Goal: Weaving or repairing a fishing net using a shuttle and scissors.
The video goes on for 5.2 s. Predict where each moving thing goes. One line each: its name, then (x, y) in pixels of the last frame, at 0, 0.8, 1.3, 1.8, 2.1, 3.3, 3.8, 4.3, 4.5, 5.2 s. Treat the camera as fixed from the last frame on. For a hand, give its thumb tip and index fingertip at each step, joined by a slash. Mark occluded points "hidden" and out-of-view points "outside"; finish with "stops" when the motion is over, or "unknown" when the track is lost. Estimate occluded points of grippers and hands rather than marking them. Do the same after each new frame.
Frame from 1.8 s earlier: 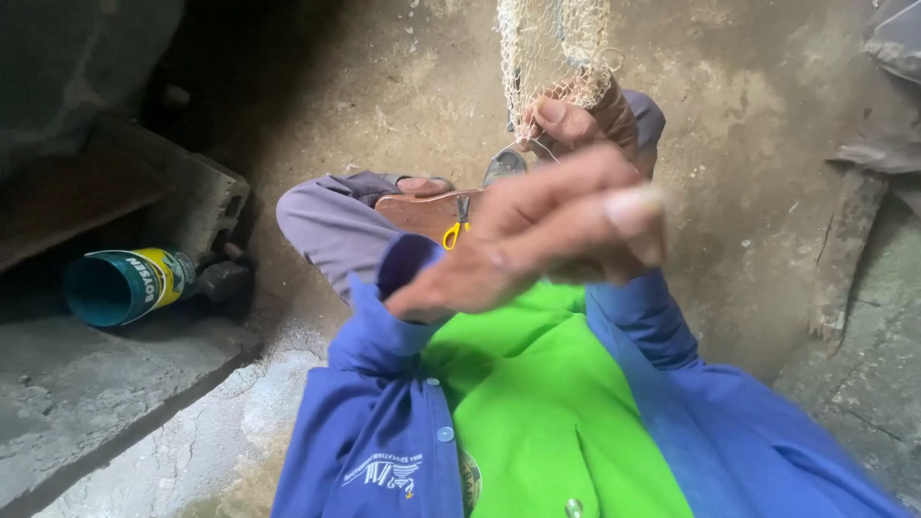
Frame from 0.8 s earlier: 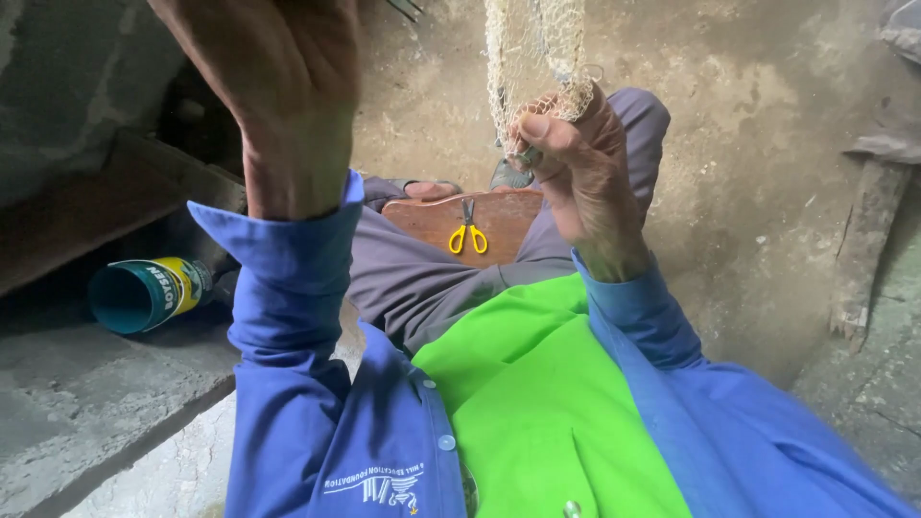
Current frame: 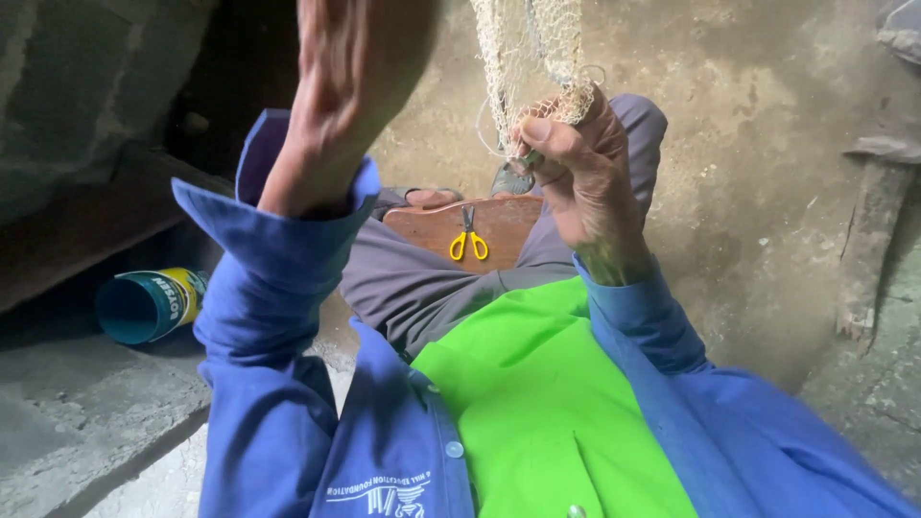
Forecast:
cream fishing net: (532, 60) (535, 61) (539, 65) (524, 67) (526, 67) (525, 67) (521, 72) (527, 74) (525, 75) (517, 79)
pointed netting shuttle: hidden hidden (433, 77) hidden hidden hidden hidden (452, 177) (447, 178) (460, 172)
flat dark green mesh gauge: (528, 160) (540, 144) (532, 157) (527, 158) (525, 153) hidden (550, 125) (556, 115) (555, 111) (541, 112)
left hand: (492, 75)/(500, 91) (521, 204)/(518, 195) (463, 79)/(453, 76) (491, 171)/(485, 147) (504, 175)/(490, 154) (517, 160)/(499, 147) (508, 151)/(489, 143) (436, 162)/(460, 158) (444, 172)/(452, 159) (478, 184)/(466, 156)
right hand: (538, 134)/(554, 109) (544, 118)/(561, 95) (540, 136)/(557, 101) (534, 131)/(546, 100) (531, 126)/(542, 97) (532, 123)/(548, 86) (539, 161)/(571, 74) (537, 149)/(556, 90) (543, 148)/(564, 83) (530, 146)/(552, 93)

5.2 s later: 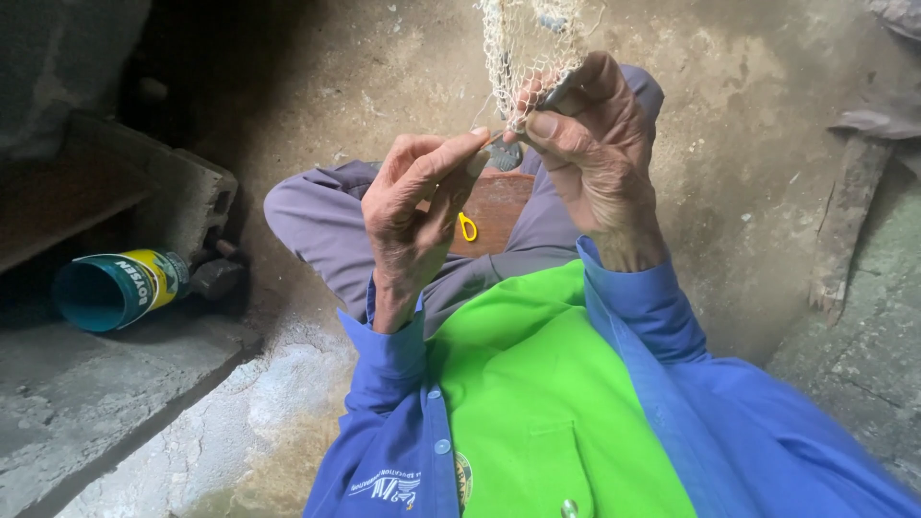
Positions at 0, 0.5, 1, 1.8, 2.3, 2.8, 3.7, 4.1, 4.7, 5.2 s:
cream fishing net: (531, 52) (531, 53) (530, 54) (531, 48) (526, 41) (529, 33) (529, 19) (527, 27) (538, 37) (538, 40)
pointed netting shuttle: (463, 155) (469, 155) (473, 148) (464, 155) (499, 145) (474, 140) hidden hidden (508, 193) (509, 198)
left hand: (482, 168)/(472, 139) (484, 167)/(471, 137) (481, 160)/(469, 133) (496, 161)/(473, 140) (523, 159)/(509, 120) (566, 145)/(559, 122) (670, 224)/(706, 224) (610, 225)/(647, 218) (514, 174)/(479, 123) (516, 170)/(483, 124)
right hand: (541, 128)/(569, 69) (534, 134)/(560, 82) (536, 132)/(558, 83) (535, 135)/(563, 80) (530, 145)/(559, 99) (531, 137)/(570, 99) (606, 182)/(591, 60) (533, 123)/(573, 70) (534, 115)/(567, 79) (536, 116)/(572, 78)

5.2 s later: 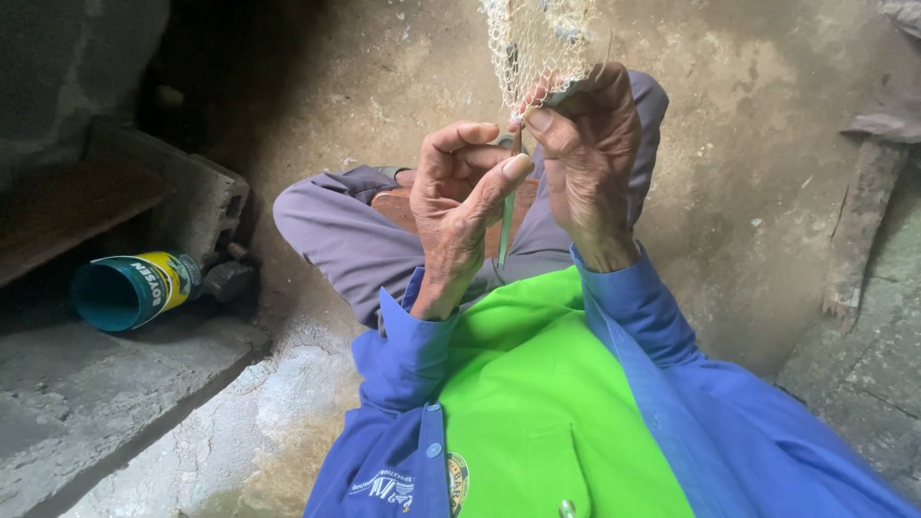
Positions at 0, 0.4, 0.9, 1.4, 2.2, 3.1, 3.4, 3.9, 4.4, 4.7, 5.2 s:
cream fishing net: (538, 49) (535, 51) (539, 55) (543, 57) (529, 51) (531, 54) (508, 56) (490, 58) (496, 69) (518, 69) (530, 68)
pointed netting shuttle: (509, 201) (502, 197) (516, 185) (495, 222) (462, 205) (450, 195) (445, 167) (438, 161) (431, 153) (448, 163) (458, 171)
flat dark green mesh gauge: (564, 92) (560, 99) (561, 97) (562, 100) (565, 115) (532, 141) (522, 150) (506, 155) (505, 164) (515, 165) (529, 167)
left hand: (516, 174)/(485, 129) (507, 168)/(474, 122) (493, 176)/(486, 144) (440, 240)/(449, 223) (444, 190)/(454, 164) (440, 142)/(463, 115) (487, 129)/(474, 113) (480, 116)/(479, 84) (475, 109)/(480, 83) (504, 131)/(502, 103) (495, 126)/(493, 101)
right hand: (536, 122)/(571, 86) (533, 128)/(567, 89) (534, 131)/(569, 94) (538, 131)/(572, 86) (543, 142)/(559, 75) (556, 130)/(563, 76) (549, 135)/(564, 109) (534, 145)/(535, 107) (538, 133)/(522, 115) (529, 161)/(539, 97) (569, 139)/(573, 124)

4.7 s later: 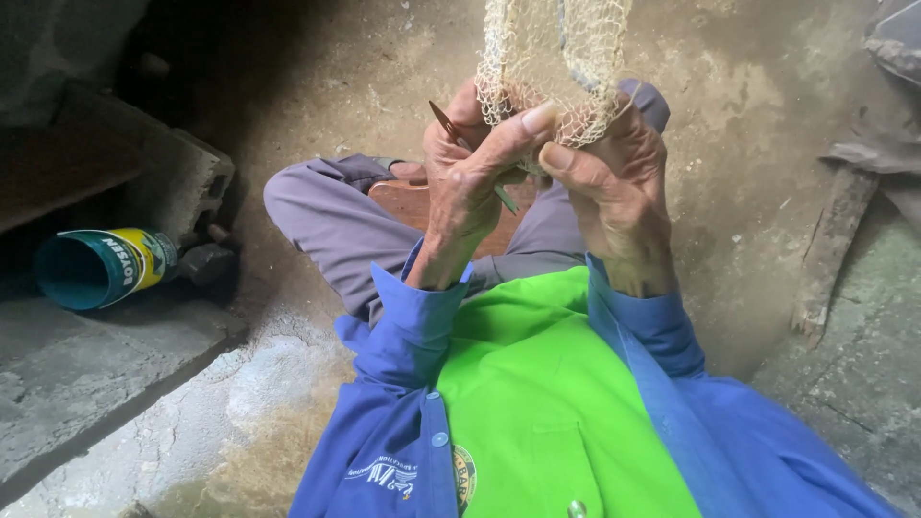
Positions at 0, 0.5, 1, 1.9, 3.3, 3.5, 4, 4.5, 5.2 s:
cream fishing net: (553, 66) (561, 66) (586, 68) (576, 67) (578, 69) (583, 67) (583, 67) (571, 67) (574, 69)
pointed netting shuttle: (472, 155) (479, 165) (466, 190) (480, 230) hidden hidden (462, 211) (463, 201) (466, 185)
flat dark green mesh gauge: (537, 163) (548, 166) (559, 149) (558, 138) (559, 141) (563, 139) (562, 139) (554, 145) (558, 137)
left hand: (533, 127)/(532, 99) (522, 122)/(521, 97) (491, 137)/(510, 113) (549, 197)/(546, 174) (525, 183)/(513, 153) (523, 181)/(511, 159) (531, 180)/(512, 144) (530, 180)/(522, 153) (538, 156)/(534, 143)
right hand: (551, 160)/(572, 96) (591, 141)/(596, 126) (585, 130)/(612, 88) (574, 127)/(599, 92) (575, 126)/(602, 104) (577, 127)/(608, 104) (576, 125)/(607, 95) (568, 128)/(601, 107) (567, 124)/(598, 93)

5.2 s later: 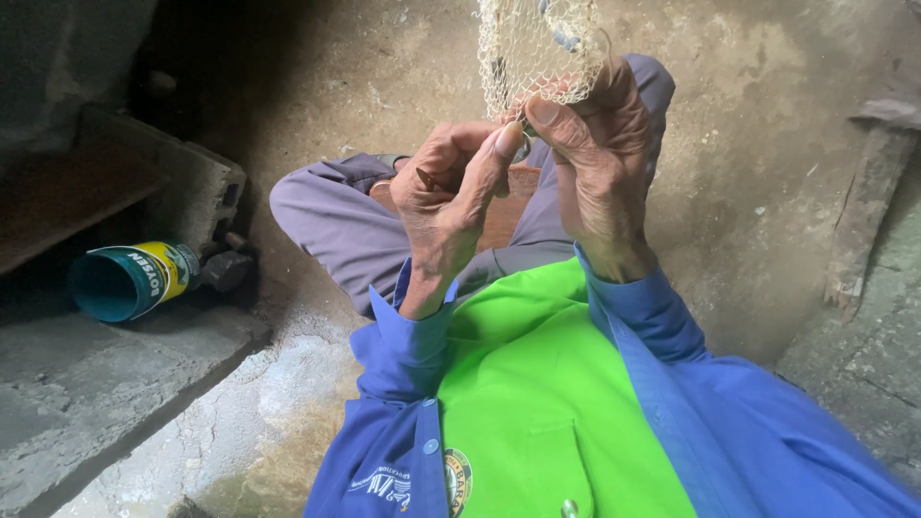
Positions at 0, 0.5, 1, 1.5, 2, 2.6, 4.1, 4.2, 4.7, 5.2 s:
pointed netting shuttle: (435, 187) (431, 181) hidden hidden hidden hidden hidden hidden (471, 230) (450, 210)
left hand: (508, 151)/(503, 137) (502, 145)/(500, 139) (516, 149)/(506, 145) (505, 147)/(482, 130) (502, 144)/(480, 122) (517, 153)/(505, 136) (500, 228)/(496, 219) (503, 231)/(501, 227) (439, 209)/(469, 204) (499, 199)/(491, 165)
right hand: (538, 114)/(566, 79) (539, 118)/(567, 90) (545, 113)/(575, 93) (547, 110)/(575, 85) (542, 111)/(567, 79) (550, 115)/(584, 86) (544, 118)/(577, 93) (543, 118)/(581, 92) (534, 121)/(573, 97) (534, 121)/(572, 95)

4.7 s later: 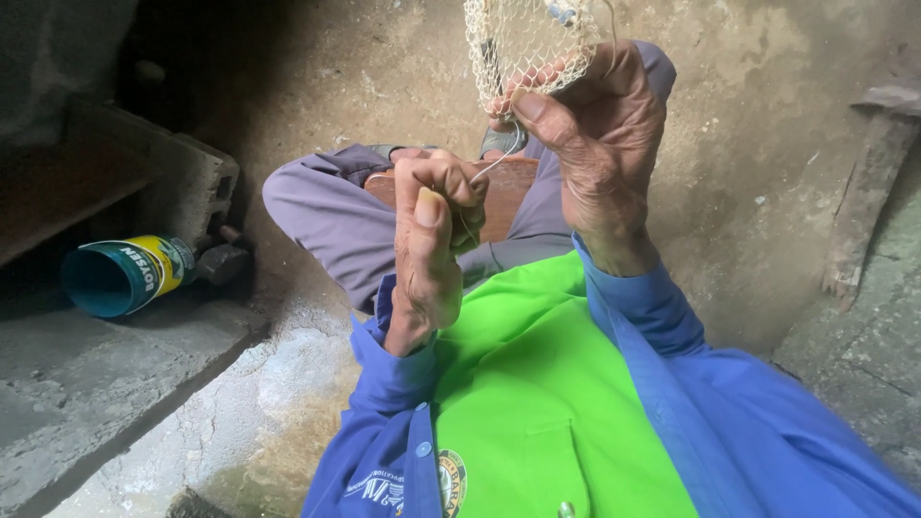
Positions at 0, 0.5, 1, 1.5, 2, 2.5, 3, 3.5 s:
cream fishing net: (530, 52) (531, 49) (525, 49) (514, 44) (493, 44) (485, 35) (470, 41) (465, 38)
pointed netting shuttle: (463, 224) (441, 204) (418, 184) (395, 163) (422, 140) (411, 143) (401, 142) (396, 146)
left hand: (429, 204)/(461, 198) (492, 192)/(483, 157) (468, 221)/(478, 202) (423, 193)/(430, 169) (450, 111)/(459, 91) (425, 103)/(454, 64) (444, 107)/(441, 98) (431, 107)/(436, 76)
right hand: (527, 111)/(567, 86) (527, 111)/(566, 83) (525, 116)/(561, 84) (514, 122)/(552, 84) (507, 124)/(531, 85) (501, 123)/(521, 83) (507, 109)/(521, 101) (511, 110)/(515, 106)

